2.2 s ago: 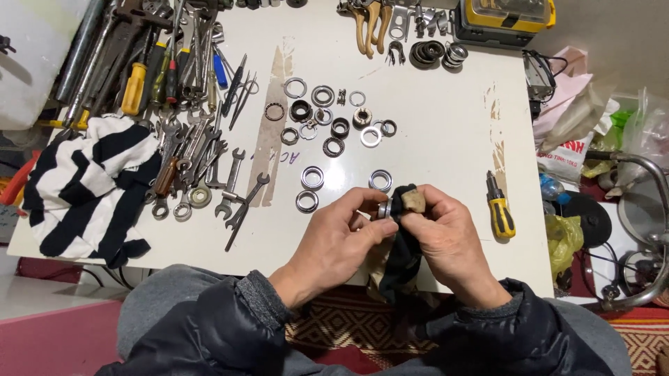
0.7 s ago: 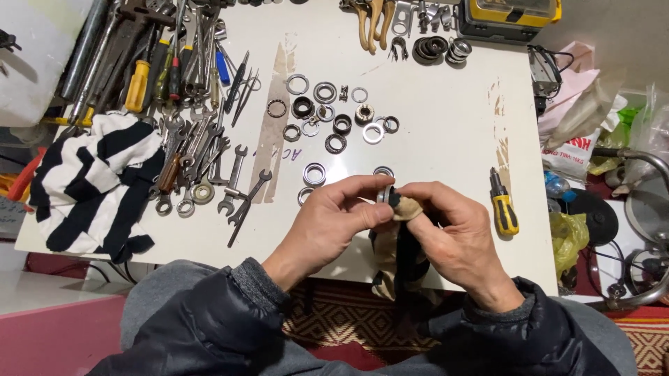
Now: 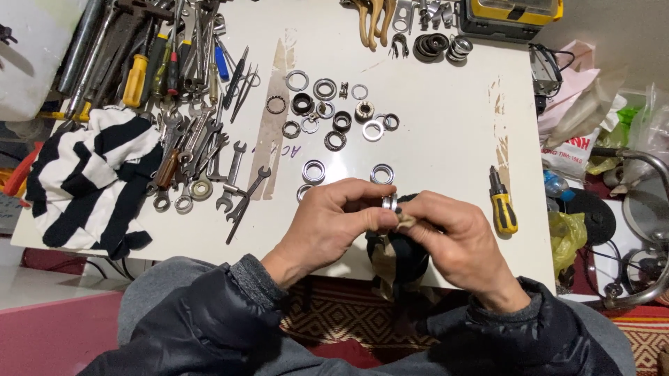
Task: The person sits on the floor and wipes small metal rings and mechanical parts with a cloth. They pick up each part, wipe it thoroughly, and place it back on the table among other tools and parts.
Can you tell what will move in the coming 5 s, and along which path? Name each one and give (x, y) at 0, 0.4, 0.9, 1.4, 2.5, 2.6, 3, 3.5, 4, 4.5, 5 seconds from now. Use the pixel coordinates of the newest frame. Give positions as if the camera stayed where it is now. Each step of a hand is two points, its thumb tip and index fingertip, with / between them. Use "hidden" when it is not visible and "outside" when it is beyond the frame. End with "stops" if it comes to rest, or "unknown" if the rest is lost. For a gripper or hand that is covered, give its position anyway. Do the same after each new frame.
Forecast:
black and beige striped cloth: (396, 253) (402, 254) (411, 243) (404, 243) (395, 244) (401, 240) (400, 242) (394, 245) (397, 251) (409, 241) (407, 239)
shiny steel bearing ring: (389, 204) (403, 210) (362, 179) (372, 188) (388, 200) (390, 202) hidden hidden hidden (399, 203) (404, 211)
left hand: (394, 221)/(390, 194) (409, 230)/(408, 194) (379, 181)/(377, 166) (365, 172)/(375, 179) (380, 194)/(382, 198) (390, 209)/(394, 205) (394, 217)/(399, 208) (394, 222)/(401, 222) (397, 215)/(400, 217) (403, 214)/(406, 200) (412, 219)/(412, 221)
right hand: (400, 224)/(390, 223) (410, 223)/(395, 219) (418, 187)/(413, 174) (408, 195)/(405, 181) (397, 203)/(391, 188) (416, 190)/(411, 175) (406, 192)/(394, 180) (386, 210)/(389, 177) (394, 200)/(389, 188) (422, 179)/(399, 189) (422, 187)/(395, 176)

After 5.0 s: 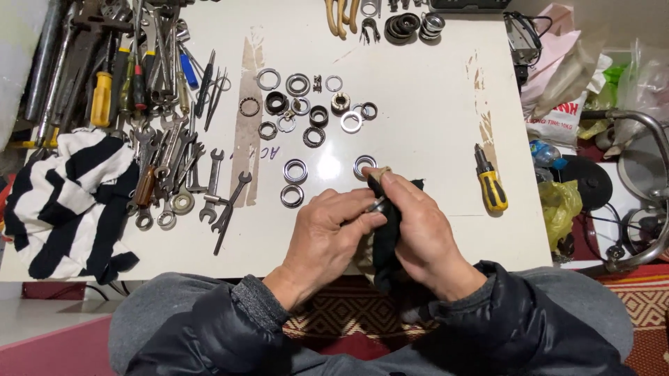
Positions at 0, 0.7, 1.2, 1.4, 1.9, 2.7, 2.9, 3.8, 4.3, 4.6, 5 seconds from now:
black and beige striped cloth: (386, 232) (382, 234) (386, 240) (394, 218) (376, 223) (383, 221) (381, 218) (380, 224) (383, 220) stops
shiny steel bearing ring: (376, 206) (369, 193) (357, 186) (363, 188) (367, 191) (374, 197) (367, 203) (374, 197) (372, 196) (370, 195) (367, 193)
left hand: (385, 213)/(386, 215) (376, 206)/(375, 194) (363, 195)/(362, 189) (368, 201)/(362, 191) (371, 207)/(371, 197) (380, 210)/(377, 195) (375, 209)/(374, 196) (381, 209)/(370, 193) (380, 206)/(373, 195) (379, 202)/(370, 193) (372, 203)/(372, 188)
right hand: (393, 179)/(367, 170) (389, 173)/(371, 166) (379, 230)/(381, 206) (407, 190)/(414, 167) (387, 182)/(374, 195) (404, 173)/(388, 179) (386, 189)/(380, 185) (403, 172)/(387, 185) (404, 178)/(386, 192) (394, 181)/(382, 184) (393, 186)/(381, 185)

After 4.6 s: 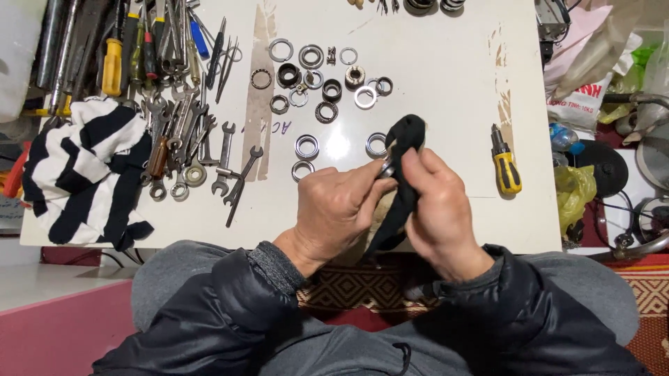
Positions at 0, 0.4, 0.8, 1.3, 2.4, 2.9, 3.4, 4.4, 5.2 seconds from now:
black and beige striped cloth: (397, 192) (393, 193) (396, 193) (396, 193) (403, 213) (423, 202) (428, 210) stops
shiny steel bearing ring: (386, 169) (383, 167) (387, 171) (387, 168) (389, 192) (360, 151) (365, 183) (373, 168) (369, 167)
shiny steel bearing ring: (376, 144) (376, 144) (376, 144) (376, 144) (376, 144) (376, 144) (376, 144) (376, 144) (370, 170)
left hand: (395, 177)/(385, 168) (387, 177)/(388, 162) (389, 181)/(387, 168) (391, 181)/(390, 163) (383, 187)/(388, 185) (361, 149)/(364, 141) (364, 188)/(372, 174) (346, 186)/(340, 156) (342, 191)/(335, 176)
right hand: (409, 157)/(397, 160) (409, 161)/(396, 160) (413, 152)/(394, 160) (414, 154)/(396, 156) (389, 164)/(374, 162) (440, 142)/(451, 114) (383, 174)/(373, 164) (381, 168)/(383, 158) (364, 182)/(374, 153)

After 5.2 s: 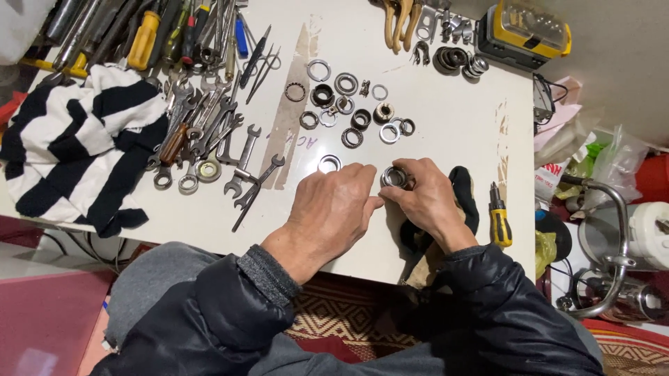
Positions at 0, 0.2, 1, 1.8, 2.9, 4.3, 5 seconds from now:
black and beige striped cloth: (437, 238) (437, 238) (437, 238) (437, 238) (437, 238) (448, 213) (443, 203)
shiny steel bearing ring: (394, 178) (396, 173) (496, 67) (508, 31) (537, 44) stops
shiny steel bearing ring: (393, 181) (395, 177) (491, 75) (506, 38) (535, 47) stops
shiny steel bearing ring: (329, 165) (329, 165) (329, 165) (329, 165) (329, 165) (441, 191) (442, 188)
left hand: (373, 198)/(367, 181) (373, 199)/(368, 184) (381, 197)/(374, 186) (374, 203)/(367, 187) (316, 166)/(317, 170) (446, 211)/(437, 170) (434, 185)/(447, 185)
right hand: (383, 192)/(395, 165) (383, 190)/(396, 161) (474, 88)/(493, 75) (491, 58)/(512, 42) (502, 183)/(504, 182) (493, 191)/(483, 181) (465, 191)/(466, 178)

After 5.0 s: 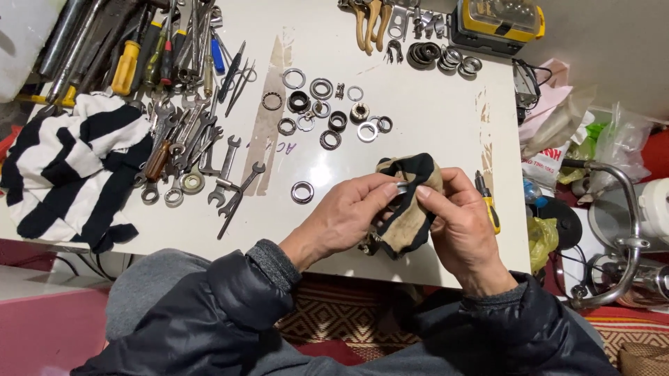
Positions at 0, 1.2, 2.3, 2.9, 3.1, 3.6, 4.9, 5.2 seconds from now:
black and beige striped cloth: (408, 205) (409, 230) (398, 200) (397, 196) (397, 207) (397, 201) (390, 207) (397, 214)
shiny steel bearing ring: (399, 189) (397, 221) (389, 190) hidden hidden hidden hidden (401, 196)
left hand: (391, 186)/(406, 187) (398, 233)/(396, 244) (389, 194)/(387, 176) (383, 202)/(388, 187) (388, 204)/(392, 192) (387, 201)/(386, 197) (379, 198)/(381, 201) (400, 198)/(400, 189)
right hand: (423, 192)/(425, 181) (417, 227)/(413, 213) (403, 199)/(405, 186) (396, 207)/(402, 197) (400, 203)/(409, 197) (396, 208)/(400, 201) (388, 195)/(393, 189) (415, 178)/(411, 185)

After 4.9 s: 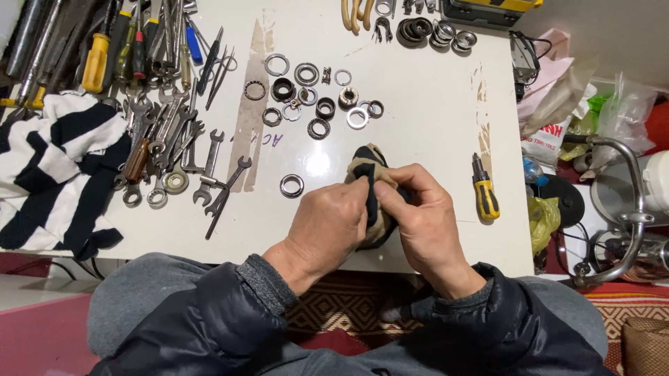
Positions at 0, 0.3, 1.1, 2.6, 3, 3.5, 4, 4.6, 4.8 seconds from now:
black and beige striped cloth: (374, 198) (382, 205) (381, 197) (385, 203) (396, 204) (392, 204) (388, 207) (392, 203) (392, 188)
left hand: (362, 190)/(365, 193) (382, 189)/(382, 179) (377, 189)/(385, 182) (378, 193)/(387, 185) (392, 195)/(397, 176) (383, 192)/(401, 172) (384, 196)/(397, 177) (391, 197)/(398, 160) (402, 212)/(382, 166)
right hand: (371, 186)/(376, 180) (399, 167)/(395, 174) (383, 175)/(387, 177) (384, 189)/(391, 177) (410, 169)/(406, 166) (402, 175)/(400, 169) (398, 178)/(397, 181) (408, 171)/(403, 165) (421, 159)/(416, 165)

